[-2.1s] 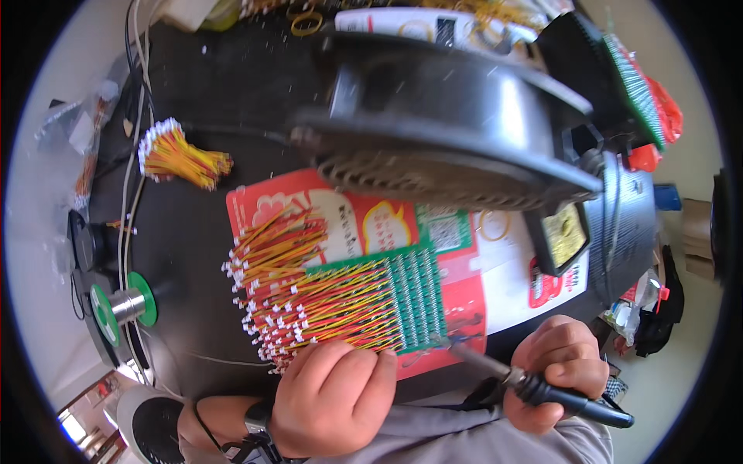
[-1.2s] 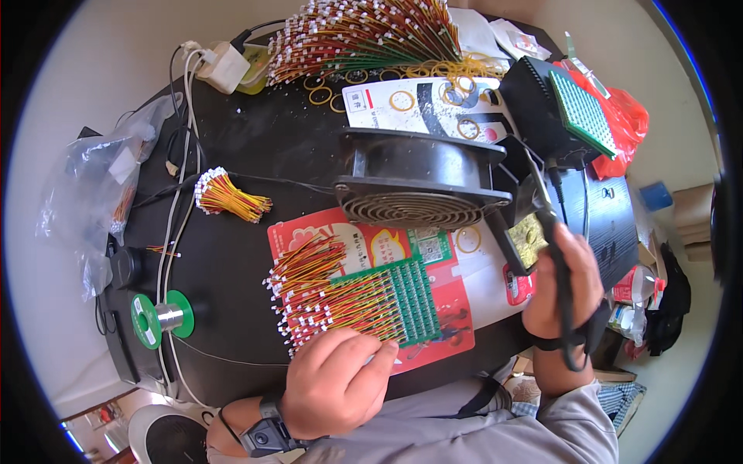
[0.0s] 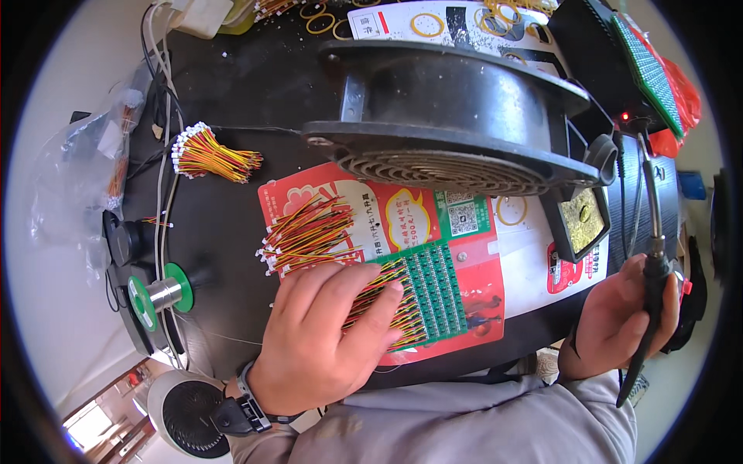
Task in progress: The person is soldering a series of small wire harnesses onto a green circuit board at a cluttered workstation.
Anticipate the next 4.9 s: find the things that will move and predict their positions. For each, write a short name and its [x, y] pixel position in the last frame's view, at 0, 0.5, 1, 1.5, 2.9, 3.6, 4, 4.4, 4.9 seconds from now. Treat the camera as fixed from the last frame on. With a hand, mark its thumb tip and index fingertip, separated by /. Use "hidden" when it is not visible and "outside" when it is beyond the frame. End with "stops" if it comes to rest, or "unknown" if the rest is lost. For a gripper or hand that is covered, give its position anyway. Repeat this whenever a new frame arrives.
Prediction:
black-handled soldering iron: [656, 269] [652, 269] [662, 262] [653, 256] [659, 297] [570, 346] [564, 342] [562, 330] [556, 347]
green circuit board with attached wires: [412, 297] [412, 297] [412, 297] [412, 297] [408, 322] [408, 321] [418, 321] stops
red-yellow-black wire harness: hidden hidden hidden [308, 256] [400, 306] [368, 290] [375, 325] [368, 330] [369, 306]
left hand: [388, 338]/[393, 287] [282, 286]/[273, 267] [281, 286]/[279, 261] [270, 271]/[273, 258] [377, 306]/[385, 298] [353, 304]/[362, 286] [359, 328]/[362, 322] [367, 336]/[365, 322] [372, 328]/[366, 309]
right hand: [641, 341]/[671, 283] [637, 329]/[668, 275] [647, 307]/[676, 266] [639, 302]/[668, 261] [656, 359]/[674, 295] [566, 386]/[591, 334] [559, 379]/[589, 325] [565, 370]/[588, 305] [575, 382]/[580, 318]

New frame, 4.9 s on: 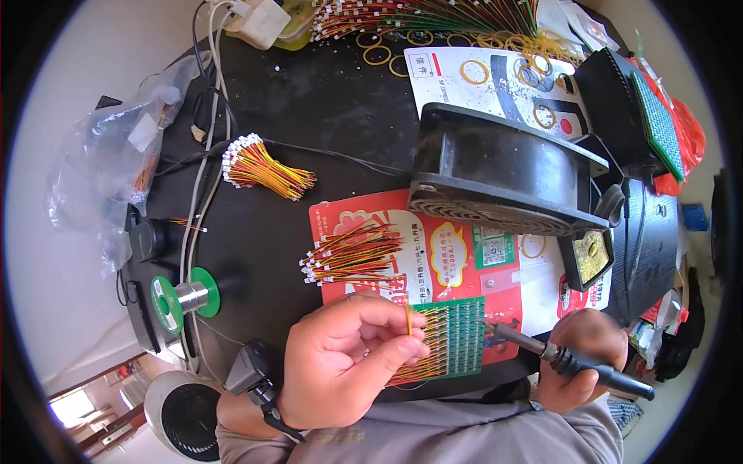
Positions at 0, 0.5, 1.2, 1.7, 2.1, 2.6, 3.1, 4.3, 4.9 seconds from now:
black-handled soldering iron: [564, 361] [558, 358] [538, 356] [529, 355] [526, 354] [525, 355] [534, 356] [529, 352] [547, 343]
red-yellow-black wire harness: [409, 324] [436, 324] [435, 317] [436, 315] [437, 317] [437, 316] hidden [435, 320] [434, 318]
left hand: [410, 343]/[407, 326] [415, 327]/[423, 322] [422, 335]/[441, 318] stops
right hand: [580, 388]/[585, 338] [542, 381]/[577, 341] [519, 371]/[552, 339] [508, 363]/[542, 339] [505, 363]/[541, 336] [504, 363]/[539, 339] [511, 380]/[544, 345] [511, 364]/[543, 338] [544, 371]/[564, 330]

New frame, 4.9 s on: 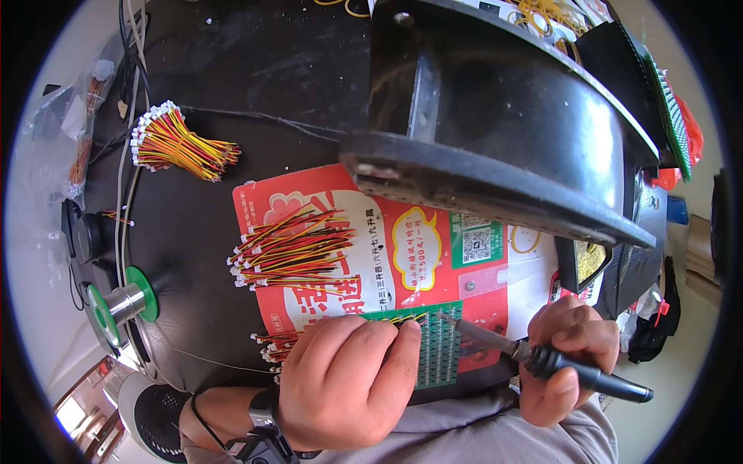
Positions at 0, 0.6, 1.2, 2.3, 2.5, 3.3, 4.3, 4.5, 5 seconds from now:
black-handled soldering iron: [542, 361] [521, 372] [521, 368] [534, 371] [534, 371] [532, 373] [546, 376] [541, 371] [522, 370]
red-yellow-black wire harness: [403, 319] [403, 321] hidden [344, 330] [344, 330] [344, 330] hidden hidden hidden
red-yellow-black wire harness: hidden hidden hidden [300, 282] [300, 282] [303, 284] [414, 356] [410, 333] [401, 322]
right hand: [539, 398]/[560, 342] [510, 393]/[543, 353] [509, 388]/[540, 347] [527, 383]/[551, 351] [525, 382]/[550, 351] [521, 385]/[551, 351] [542, 393]/[565, 350] [540, 389]/[560, 350] [517, 393]/[539, 350]

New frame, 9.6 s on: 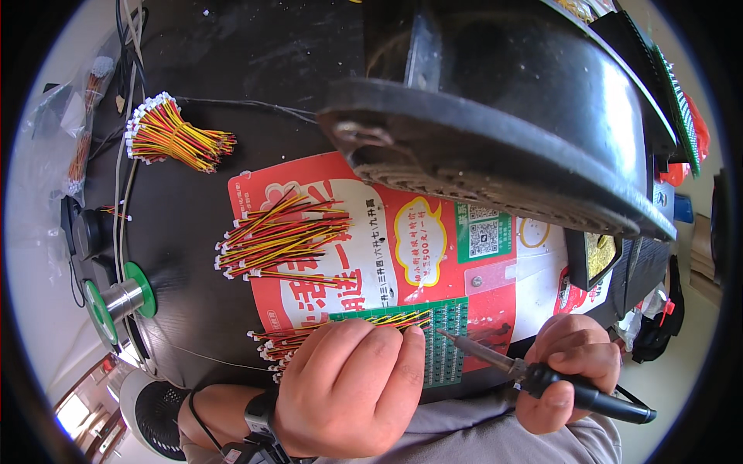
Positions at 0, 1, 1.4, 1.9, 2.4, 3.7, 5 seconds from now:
red-yellow-black wire harness: [404, 326] [354, 329] [354, 329] [354, 329] hidden hidden hidden
red-yellow-black wire harness: [297, 277] [305, 276] [293, 276] [320, 356] [378, 407] [406, 325] [407, 328]
left hand: [397, 351]/[420, 333] [252, 293]/[257, 277] [243, 294]/[243, 280] [295, 337]/[305, 328] [385, 377]/[393, 374] [397, 354]/[413, 335] [398, 351]/[415, 338]
right hand: [541, 398]/[557, 356] [543, 386]/[565, 348] [550, 391]/[563, 352] [538, 383]/[563, 349] [534, 385]/[561, 350] [518, 392]/[551, 356] [525, 395]/[546, 357]

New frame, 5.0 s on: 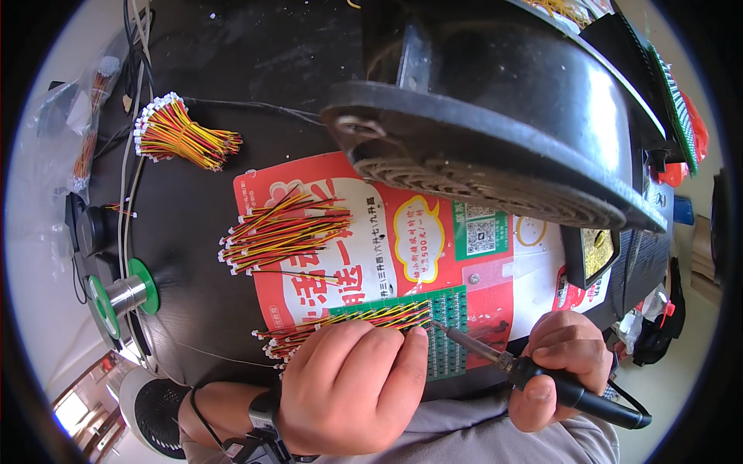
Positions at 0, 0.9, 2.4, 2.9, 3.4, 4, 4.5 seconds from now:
black-handled soldering iron: [524, 374] [529, 377] [532, 380] [542, 377] [541, 362] [558, 374] [541, 383]
red-yellow-black wire harness: [405, 326] [406, 329] hidden [405, 309] hidden hidden hidden
red-yellow-black wire harness: hidden hidden hidden hidden [288, 253] [286, 352] [358, 388]
right hand: [522, 392]/[543, 354] [531, 395]/[550, 355] [533, 400]/[554, 361] [539, 394]/[564, 354] [543, 377]/[556, 341] [548, 422]/[573, 350] [522, 406]/[558, 360]

